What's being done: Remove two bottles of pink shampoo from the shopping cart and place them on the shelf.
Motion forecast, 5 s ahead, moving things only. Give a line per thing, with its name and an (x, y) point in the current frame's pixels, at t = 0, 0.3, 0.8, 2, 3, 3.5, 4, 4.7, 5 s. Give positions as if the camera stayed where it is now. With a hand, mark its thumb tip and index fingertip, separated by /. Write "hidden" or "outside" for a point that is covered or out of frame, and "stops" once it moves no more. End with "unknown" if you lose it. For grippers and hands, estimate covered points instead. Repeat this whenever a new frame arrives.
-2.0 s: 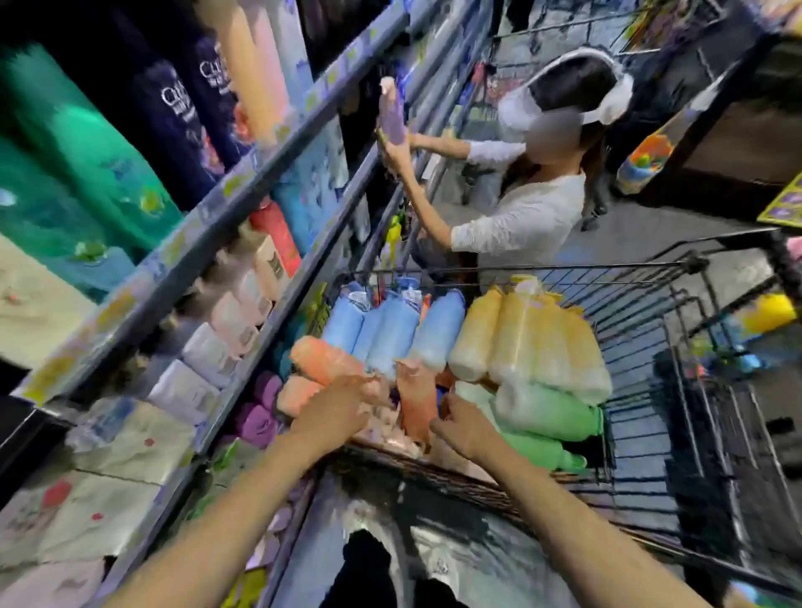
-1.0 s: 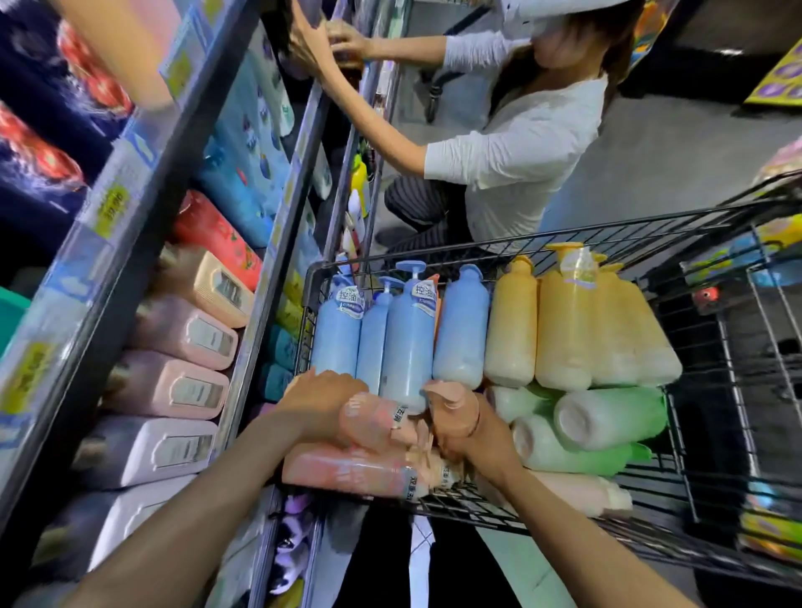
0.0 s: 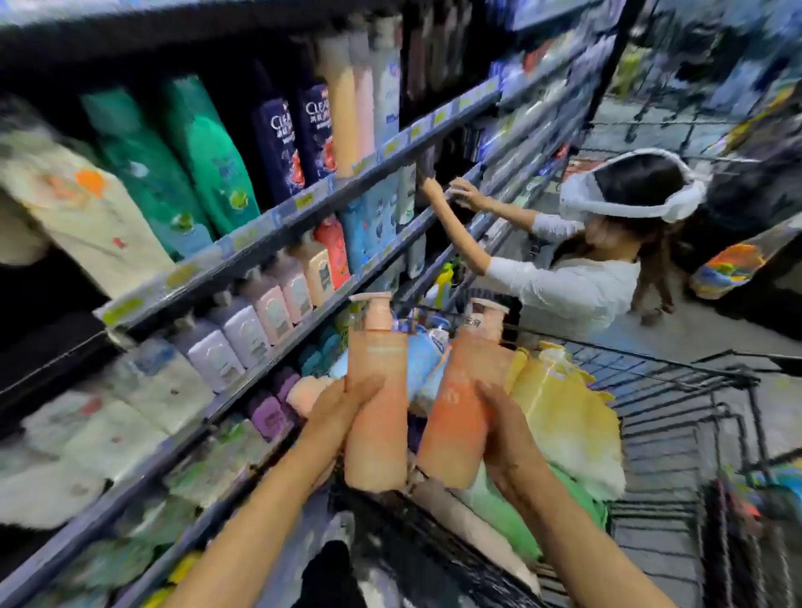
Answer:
pink pump shampoo bottle: (377, 404) (224, 592) hidden hidden hidden hidden hidden hidden hidden
pink pump shampoo bottle: (464, 404) (356, 501) hidden hidden hidden hidden hidden hidden hidden
left hand: (394, 384)/(379, 384) (235, 539)/(249, 524) unknown
right hand: (464, 386)/(455, 382) (334, 484)/(331, 455) unknown

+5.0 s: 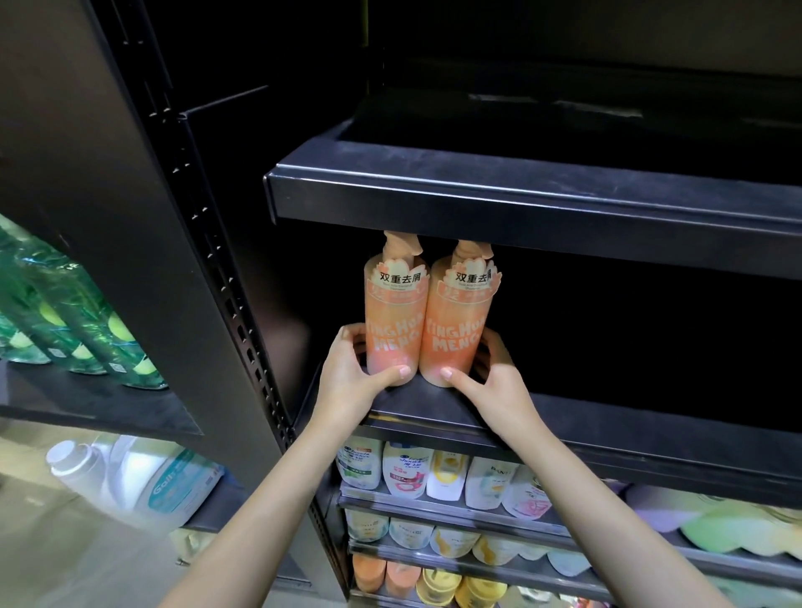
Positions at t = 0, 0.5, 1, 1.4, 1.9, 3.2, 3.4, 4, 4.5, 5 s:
pink pump shampoo bottle: (395, 316) (387, 284) (391, 276) stops
pink pump shampoo bottle: (456, 318) (442, 289) (439, 282) stops
left hand: (412, 370)/(375, 328) (396, 332)/(373, 295) (400, 313)/(374, 282) (455, 384)/(428, 366) outside outside outside outside outside outside
right hand: (440, 370)/(465, 327) (428, 332)/(457, 295) (425, 310)/(451, 281) (547, 398)/(558, 375) outside outside outside outside outside outside

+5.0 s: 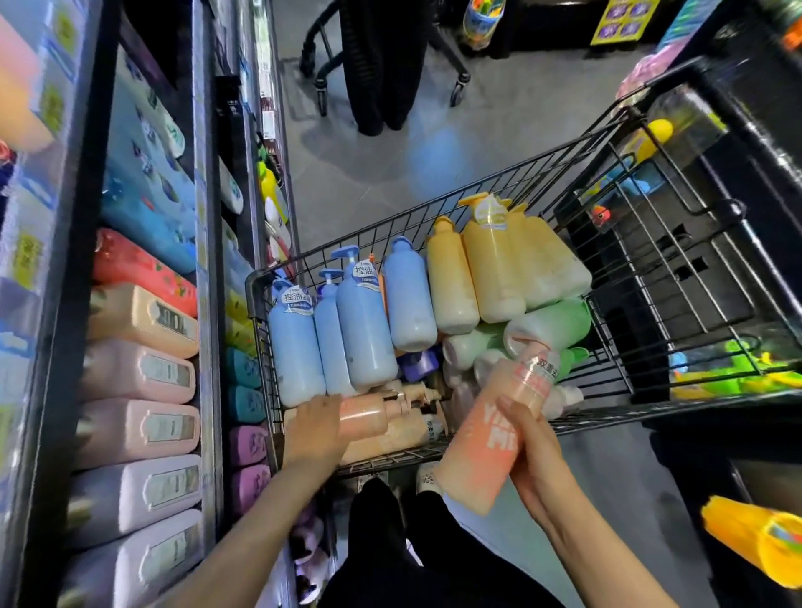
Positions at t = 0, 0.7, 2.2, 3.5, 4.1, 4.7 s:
pink pump shampoo bottle: (495, 430) (511, 438) hidden hidden hidden hidden
left hand: (346, 428)/(342, 398) (368, 450)/(345, 419) unknown
right hand: (497, 404)/(486, 384) (513, 403)/(494, 391) unknown

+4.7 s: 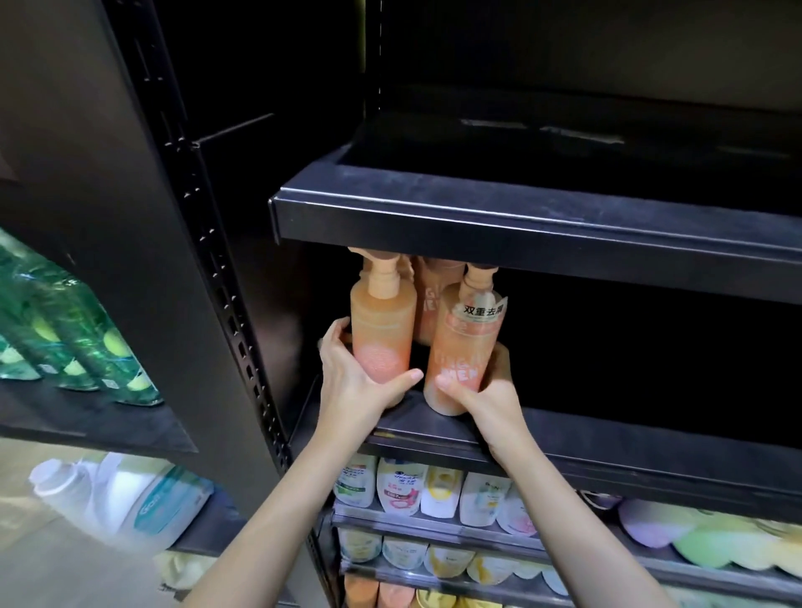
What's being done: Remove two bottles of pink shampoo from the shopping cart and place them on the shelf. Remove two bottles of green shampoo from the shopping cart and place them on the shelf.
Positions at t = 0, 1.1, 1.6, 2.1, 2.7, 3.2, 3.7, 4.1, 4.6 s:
pink pump shampoo bottle: (464, 347) (462, 347) (452, 350) (442, 346) (438, 347) (432, 343) hidden hidden hidden
left hand: (420, 374)/(352, 316) (399, 387)/(348, 336) (401, 388)/(357, 338) (391, 389)/(361, 347) (385, 384)/(357, 342) (401, 464)/(380, 425) outside outside unknown
right hand: (435, 380)/(472, 339) (438, 383)/(460, 347) (426, 396)/(450, 354) (420, 395)/(446, 353) (413, 395)/(442, 361) (520, 498)/(534, 453) outside unknown

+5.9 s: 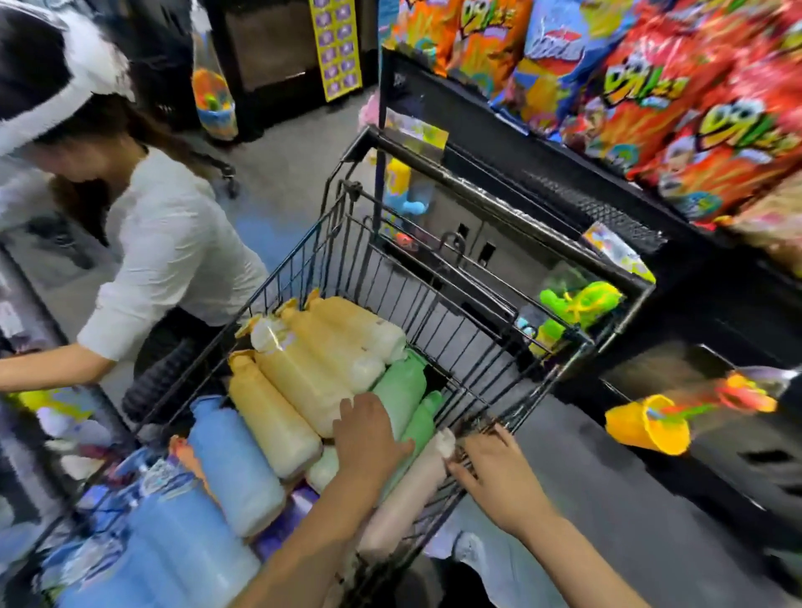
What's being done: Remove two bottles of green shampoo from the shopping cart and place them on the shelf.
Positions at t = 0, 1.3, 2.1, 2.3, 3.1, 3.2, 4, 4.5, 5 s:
green pump shampoo bottle: (391, 401) (533, 466) (509, 423) (538, 386) outside hidden hidden hidden hidden
green pump shampoo bottle: (414, 435) (405, 431) (411, 435) (453, 422) outside hidden hidden hidden hidden
left hand: (415, 439)/(369, 396) (422, 469)/(382, 421) (436, 449)/(411, 424) (489, 429)/(441, 402) outside unknown
right hand: (448, 456)/(452, 447) (533, 435)/(529, 415) (506, 404)/(487, 376) (529, 370)/(494, 344) outside unknown

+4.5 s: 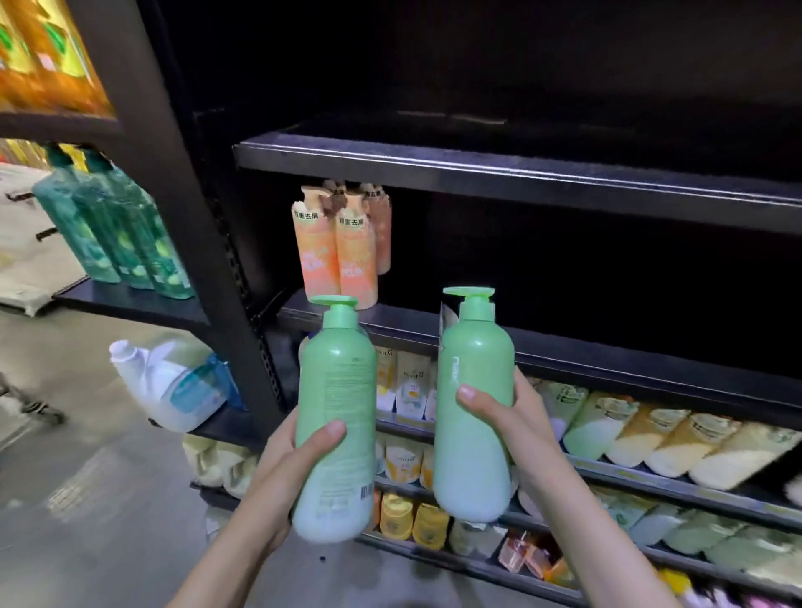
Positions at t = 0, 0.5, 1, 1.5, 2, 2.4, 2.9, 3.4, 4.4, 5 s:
green pump shampoo bottle: (475, 414) (477, 294) (485, 267) (485, 269) (485, 273) (480, 272) (480, 273) (482, 275) (471, 255) (464, 254)
green pump shampoo bottle: (336, 429) (411, 280) (427, 259) (426, 259) (427, 264) (428, 263) (429, 264) (431, 265) (426, 247) (423, 246)
left hand: (348, 432)/(351, 410) (424, 283)/(415, 273) (442, 279)/(417, 248) (442, 279)/(412, 248) (432, 274)/(413, 283) (443, 269)/(417, 258) (449, 271)/(420, 261) (442, 292)/(413, 262) (431, 272)/(405, 260) (428, 263)/(399, 253)
right hand: (457, 399)/(465, 363) (462, 277)/(485, 268) (464, 268)/(503, 243) (467, 278)/(504, 251) (463, 293)/(500, 270) (452, 296)/(484, 271) (455, 304)/(485, 275) (455, 313)/(489, 280) (448, 284)/(480, 263) (446, 278)/(475, 255)

